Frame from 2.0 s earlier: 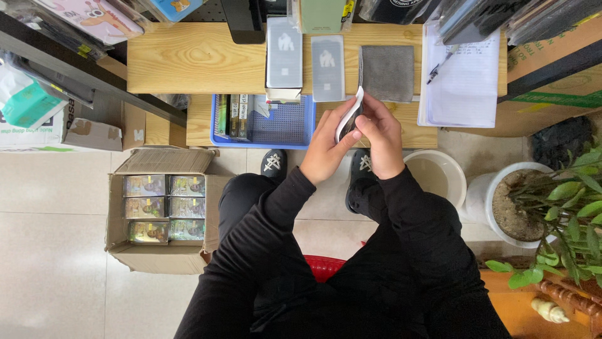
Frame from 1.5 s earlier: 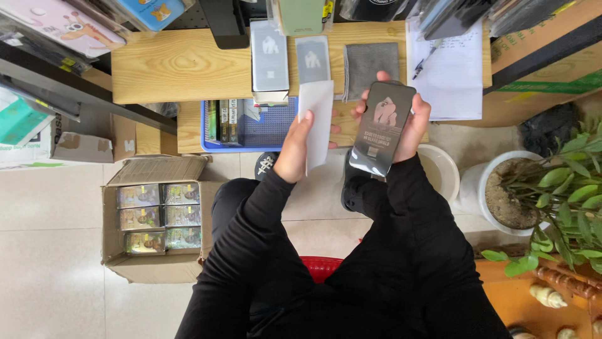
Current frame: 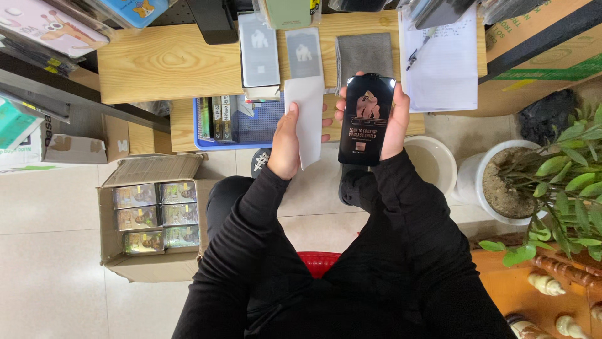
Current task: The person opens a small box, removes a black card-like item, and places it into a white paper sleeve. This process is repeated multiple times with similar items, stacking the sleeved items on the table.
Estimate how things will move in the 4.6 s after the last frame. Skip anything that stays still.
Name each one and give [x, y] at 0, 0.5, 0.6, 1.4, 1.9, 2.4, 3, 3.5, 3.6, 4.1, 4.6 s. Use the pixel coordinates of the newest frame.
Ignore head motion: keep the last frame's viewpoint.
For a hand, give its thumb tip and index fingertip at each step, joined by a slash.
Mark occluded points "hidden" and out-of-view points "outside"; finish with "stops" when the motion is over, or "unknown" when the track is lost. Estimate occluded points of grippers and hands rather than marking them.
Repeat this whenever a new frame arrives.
black glass screen protector: [366, 120] [364, 121] [365, 124] [400, 106] [385, 104] [360, 113] [335, 130] [325, 142] [323, 142] [309, 119] [319, 104]
white paper sleeve: [305, 121] [315, 122] [316, 124] [322, 135] [332, 160] [342, 160] [331, 145] [324, 143] [323, 142] [309, 119] [319, 104]
left hand: [295, 108]/[315, 105] [312, 115]/[315, 123] [314, 118]/[314, 122] [324, 139]/[309, 147] [344, 157]/[336, 161] [347, 150]/[352, 148] [333, 130]/[336, 133] [330, 127]/[330, 135] [328, 126]/[328, 134] [299, 111]/[294, 104] [310, 112]/[286, 101]
right hand: [398, 91]/[357, 79] [399, 95]/[356, 84] [399, 97]/[356, 85] [440, 80]/[412, 54] [419, 75]/[389, 53] [393, 88]/[370, 67] [367, 112]/[348, 95] [346, 120]/[338, 108] [342, 122]/[335, 113] [321, 137]/[323, 133] [328, 111]/[347, 105]

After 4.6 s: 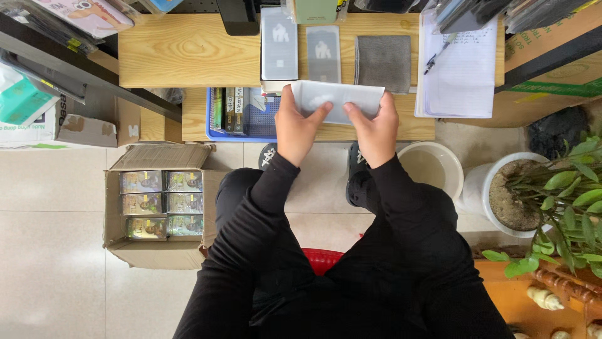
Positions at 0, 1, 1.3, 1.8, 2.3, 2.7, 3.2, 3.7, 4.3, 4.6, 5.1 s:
black glass screen protector: [338, 102] [339, 96] [325, 93] [342, 98] [340, 103] [341, 98] [335, 95] [329, 82] [280, 47] stops
white paper sleeve: [338, 102] [339, 96] [325, 93] [342, 98] [340, 103] [341, 98] [335, 95] [329, 82] [280, 47] stops
left hand: [328, 109]/[305, 97] [314, 98]/[313, 94] [305, 96]/[302, 82] [329, 109]/[312, 87] [332, 112]/[306, 94] [323, 101]/[320, 92] [311, 97]/[312, 94] [311, 98]/[306, 87] [273, 65]/[273, 53] [293, 77]/[274, 55] [333, 99]/[327, 102]
right hand: [346, 109]/[365, 105] [361, 102]/[365, 94] [344, 118]/[372, 76] [357, 103]/[365, 100] [339, 112]/[364, 111] [356, 98]/[366, 97] [367, 103]/[363, 104] [342, 110]/[340, 94] [326, 126]/[326, 118] [322, 133]/[323, 122] [344, 123]/[345, 115]

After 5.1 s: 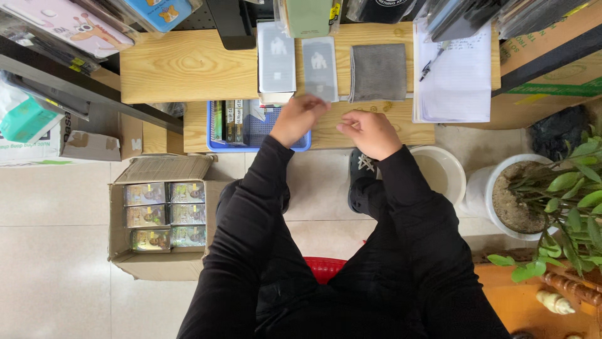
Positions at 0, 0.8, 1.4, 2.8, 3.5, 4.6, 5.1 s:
black glass screen protector: [320, 70] [326, 80] [303, 125] [384, 124] [384, 124] [332, 144] [310, 127]
white paper sleeve: [320, 70] [326, 80] [303, 125] [368, 175] [356, 189] [314, 115] [287, 104]
left hand: [329, 108]/[323, 111] [317, 109]/[319, 112] [294, 99]/[326, 93] [355, 156]/[390, 163] [349, 144]/[391, 153] [323, 117]/[359, 125] [294, 106]/[328, 106]
right hand: [340, 131]/[342, 123] [341, 132]/[350, 127] [317, 151]/[316, 162] [421, 114]/[379, 87] [423, 91]/[396, 72] [355, 136]/[356, 92] [321, 175]/[305, 136]

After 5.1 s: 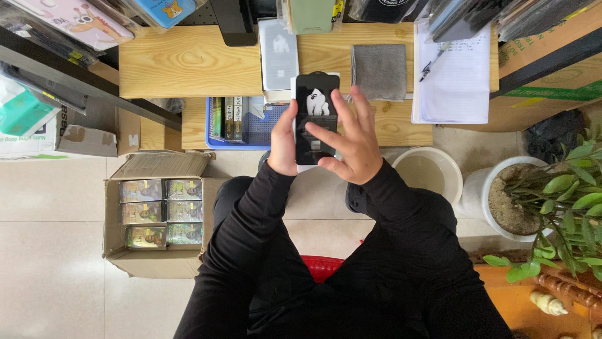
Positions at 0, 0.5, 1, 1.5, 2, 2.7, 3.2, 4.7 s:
black glass screen protector: [317, 118] [300, 108] [339, 138] [308, 113] [331, 129] [338, 136] [332, 128] [277, 92]
white paper sleeve: [294, 94] [289, 158] [324, 107] [283, 87] [318, 98] [333, 106] [313, 99] [298, 134]
left hand: [296, 101]/[330, 102] [277, 95]/[317, 90] [325, 121]/[357, 131] [287, 93]/[327, 93] [308, 108]/[343, 111] [330, 119]/[349, 106] [313, 111]/[349, 112] [246, 85]/[276, 66]
right hand: [322, 171]/[306, 131] [308, 193]/[288, 158] [368, 137]/[363, 92] [307, 202]/[287, 166] [328, 165]/[313, 129] [346, 143]/[343, 98] [362, 128]/[363, 86] [328, 156]/[316, 117]

